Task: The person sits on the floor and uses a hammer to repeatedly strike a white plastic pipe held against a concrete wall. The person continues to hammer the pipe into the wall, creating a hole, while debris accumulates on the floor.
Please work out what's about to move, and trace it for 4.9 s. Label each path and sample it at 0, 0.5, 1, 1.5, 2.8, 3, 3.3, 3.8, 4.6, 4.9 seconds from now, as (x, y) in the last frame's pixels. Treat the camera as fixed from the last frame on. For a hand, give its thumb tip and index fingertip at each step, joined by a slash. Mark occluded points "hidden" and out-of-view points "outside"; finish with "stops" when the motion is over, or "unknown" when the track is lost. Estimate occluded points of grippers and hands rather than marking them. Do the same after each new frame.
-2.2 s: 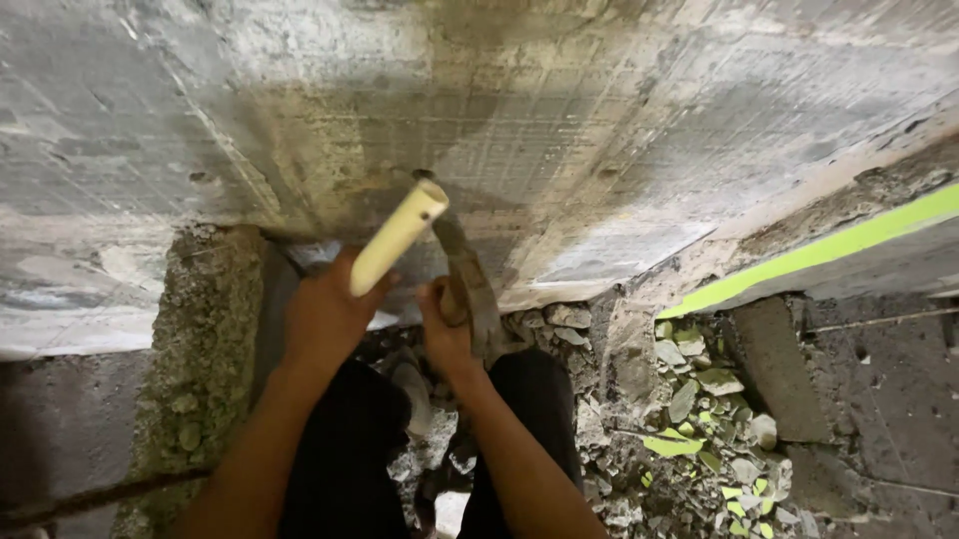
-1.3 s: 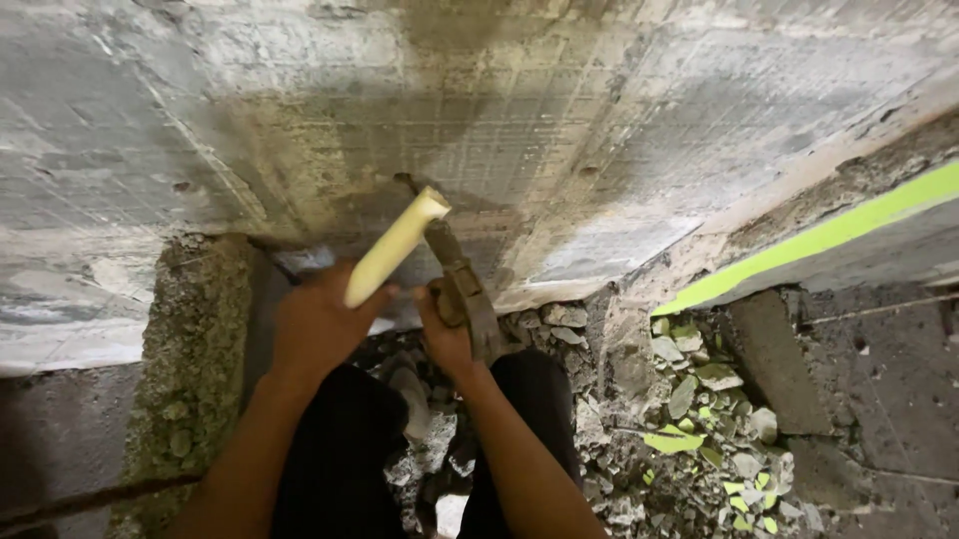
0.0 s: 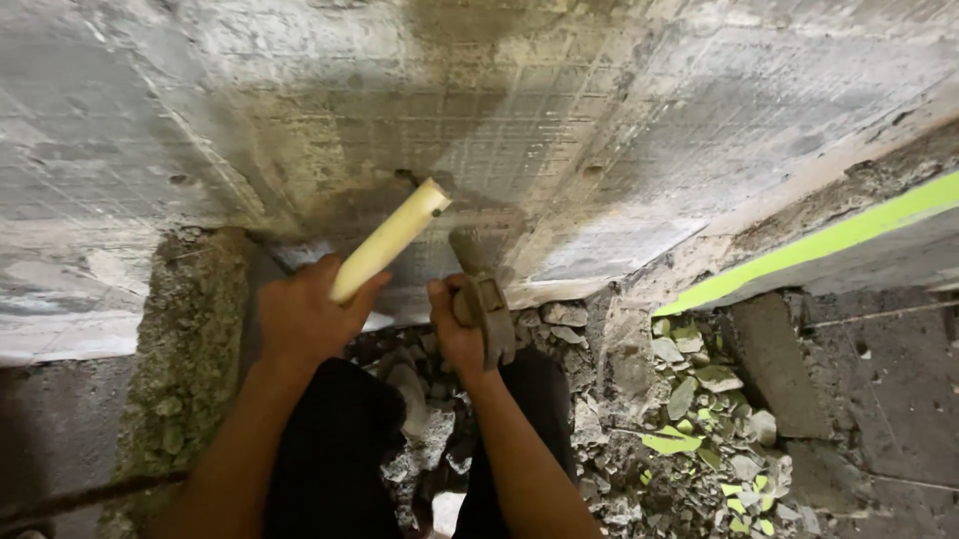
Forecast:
white plastic pipe with a nail through it: (385, 246) (383, 238) (378, 225) (392, 243) (416, 323) (386, 353) (361, 382) (399, 377) (533, 251) (538, 239)
claw hammer with wooden handle: (475, 301) (477, 273) (555, 278) (551, 278) (525, 285) (482, 320) (510, 323) (613, 369) (706, 349) (744, 375)
left hand: (387, 282)/(339, 289) (393, 242)/(377, 279) (393, 227)/(342, 266) (400, 242)/(382, 267) (433, 361)/(403, 309) (400, 377)/(387, 344) (378, 398)/(362, 378) (410, 402)/(398, 378) (541, 274)/(521, 251) (542, 263)/(526, 245)
right hand: (437, 285)/(444, 292) (440, 259)/(440, 275) (531, 253)/(526, 270) (534, 247)/(527, 267) (492, 290)/(486, 291) (451, 331)/(463, 311) (491, 350)/(499, 340) (634, 340)/(637, 354) (687, 339)/(698, 324) (707, 353)/(732, 336)

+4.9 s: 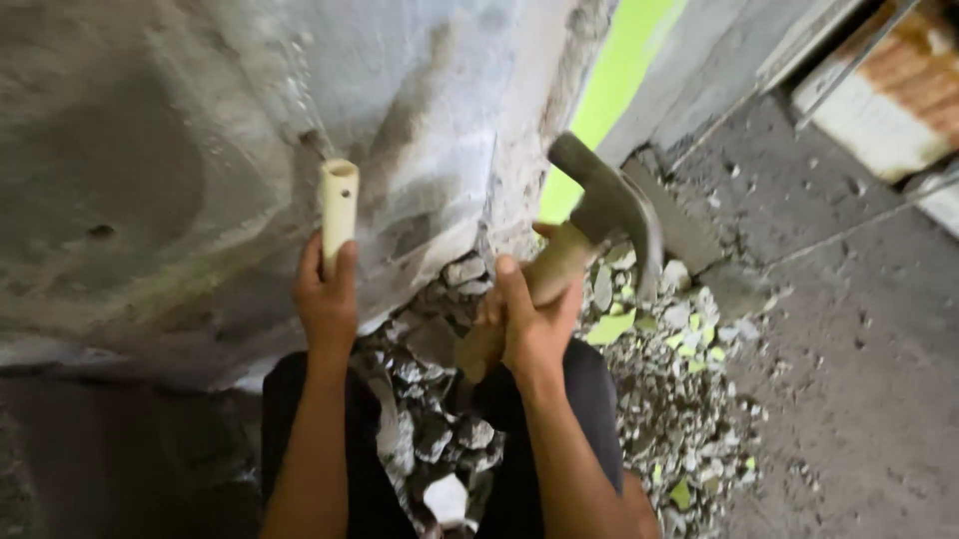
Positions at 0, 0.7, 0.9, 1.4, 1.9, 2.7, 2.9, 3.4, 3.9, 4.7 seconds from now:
white plastic pipe with a nail through it: (337, 223) (317, 243) (318, 250) (306, 251) (297, 255) (300, 246) (319, 244) (313, 243) stops
claw hammer with wooden handle: (557, 262) (395, 276) (414, 316) (370, 312) (352, 308) (350, 296) (384, 312) (378, 298) (386, 298) (385, 282)
left hand: (352, 246)/(333, 235) (334, 264)/(308, 244) (336, 269)/(309, 249) (322, 274)/(300, 257) (313, 280)/(302, 259) (327, 274)/(318, 257) (332, 275)/(311, 246) (327, 270)/(308, 247) (333, 263)/(302, 246) (331, 267)/(310, 251)
right hand: (505, 260)/(534, 227) (342, 276)/(358, 236) (350, 279)/(370, 310) (348, 308)/(384, 328) (362, 311)/(372, 320) (356, 316)/(367, 315) (377, 313)/(385, 311) (356, 298)/(373, 303) (349, 300)/(358, 265) (355, 278)/(374, 308)

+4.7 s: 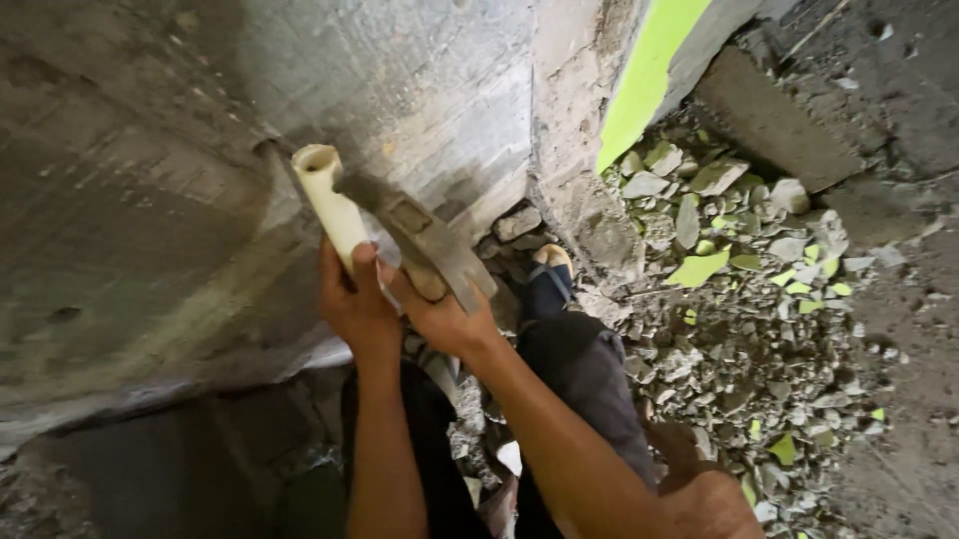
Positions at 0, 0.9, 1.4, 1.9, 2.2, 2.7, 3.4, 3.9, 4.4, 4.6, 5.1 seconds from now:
white plastic pipe with a nail through it: (339, 214) (345, 199) (343, 213) (345, 211) (341, 214) (349, 204) (364, 225) (347, 244) (340, 244) (337, 237) (331, 226)
claw hammer with wooden handle: (423, 258) (443, 281) (443, 291) (428, 321) (414, 317) (443, 315) (441, 225) (564, 204) (479, 235) (472, 251) (449, 260)
left hand: (365, 242)/(341, 225) (376, 233)/(332, 215) (362, 248)/(340, 222) (359, 252)/(342, 222) (361, 255)/(340, 225) (368, 248)/(341, 217) (396, 252)/(369, 238) (369, 266)/(347, 259) (360, 262)/(322, 257) (359, 255)/(320, 247) (360, 255)/(322, 243)
right hand: (388, 257)/(413, 288) (387, 267)/(400, 282) (398, 274)/(402, 260) (399, 292)/(417, 300) (403, 297)/(417, 289) (423, 287)/(431, 301) (434, 250)/(442, 259) (512, 209)/(521, 207) (441, 248)/(445, 243) (432, 253)/(435, 256) (396, 267)/(415, 282)

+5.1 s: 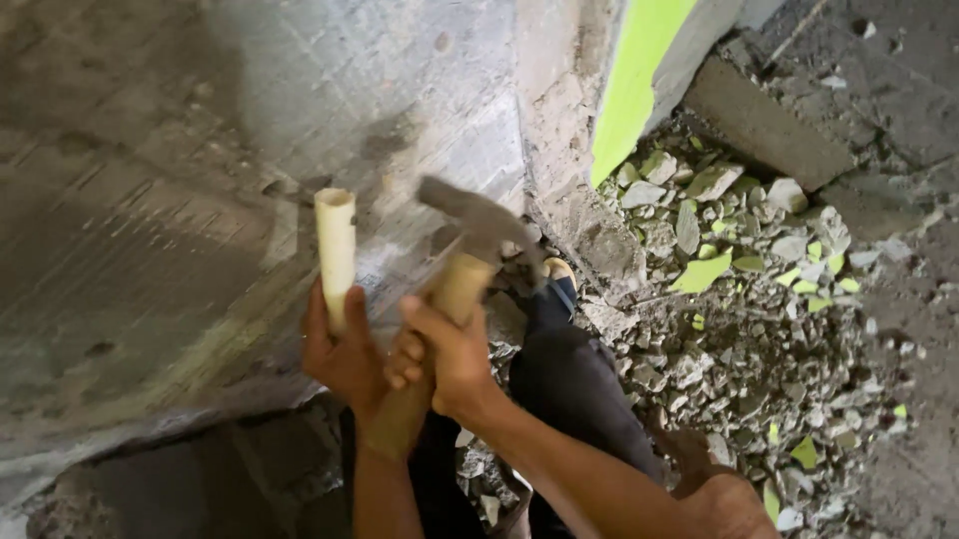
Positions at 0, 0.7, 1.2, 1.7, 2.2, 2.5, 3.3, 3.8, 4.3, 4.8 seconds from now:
white plastic pipe with a nail through it: (339, 260) (361, 270) (364, 265) (363, 268) (364, 258) (359, 248) (398, 246) (392, 233) (410, 237) (382, 234)
claw hammer with wooden handle: (458, 292) (501, 274) (494, 345) (452, 343) (442, 291) (425, 282) (512, 339) (444, 282) (496, 317) (423, 287)
left hand: (367, 288)/(329, 277) (377, 295)/(344, 284) (377, 292)/(356, 277) (372, 299)/(361, 282) (369, 286)/(362, 277) (369, 279)/(361, 273) (406, 279)/(416, 276) (401, 266)/(406, 258) (412, 271)/(424, 266) (378, 268)/(398, 256)
right hand: (407, 300)/(425, 315) (434, 286)/(445, 293) (429, 304)/(440, 303) (393, 323)/(388, 269) (390, 303)/(412, 324) (386, 306)/(407, 314) (447, 312)/(455, 287) (399, 297)/(421, 287) (424, 297)/(440, 316) (378, 300)/(384, 260)

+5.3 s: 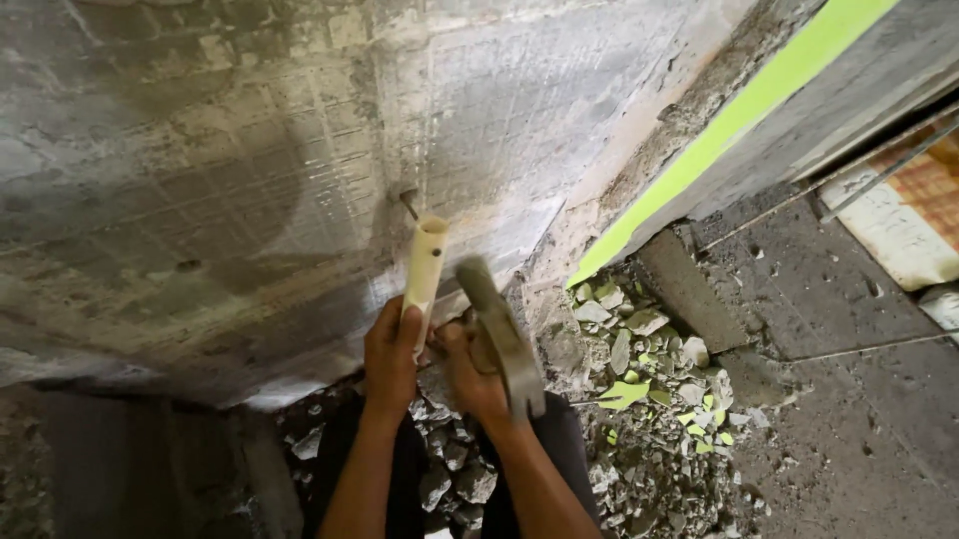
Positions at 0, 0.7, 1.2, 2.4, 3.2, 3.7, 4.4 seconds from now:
white plastic pipe with a nail through it: (421, 281) (423, 274) (434, 272) (260, 361) (331, 457) (382, 455) (394, 468)
claw hammer with wooden handle: (494, 341) (492, 320) (500, 335) (416, 302) (420, 301) (394, 295) (402, 295)
left hand: (413, 306)/(425, 302) (416, 300)/(415, 292) (418, 308)/(416, 296) (295, 390)/(275, 386) (364, 475)/(361, 479) (396, 483)/(392, 493) (410, 481)/(404, 496)
right hand: (434, 325)/(447, 314) (443, 324)/(451, 334) (436, 325)/(442, 335) (377, 303)/(382, 299) (375, 303)/(374, 312) stops

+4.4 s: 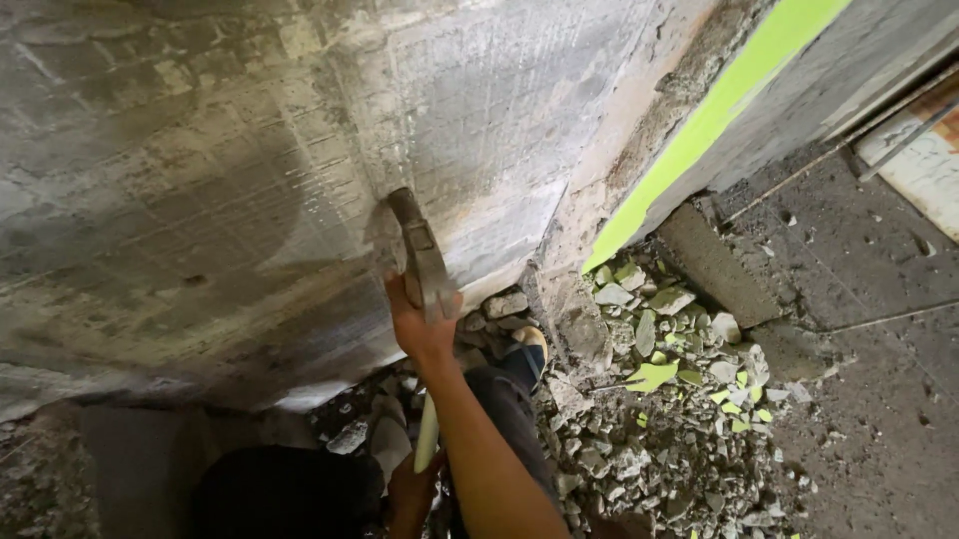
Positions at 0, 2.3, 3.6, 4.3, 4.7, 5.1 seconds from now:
claw hammer with wooden handle: (421, 265) (436, 278) (447, 271) (422, 264) stops
right hand: (390, 273)/(398, 282) (396, 271)/(401, 271) (406, 276)/(414, 288) (393, 277)/(404, 292) (396, 277)/(404, 242) (397, 283)/(410, 257)

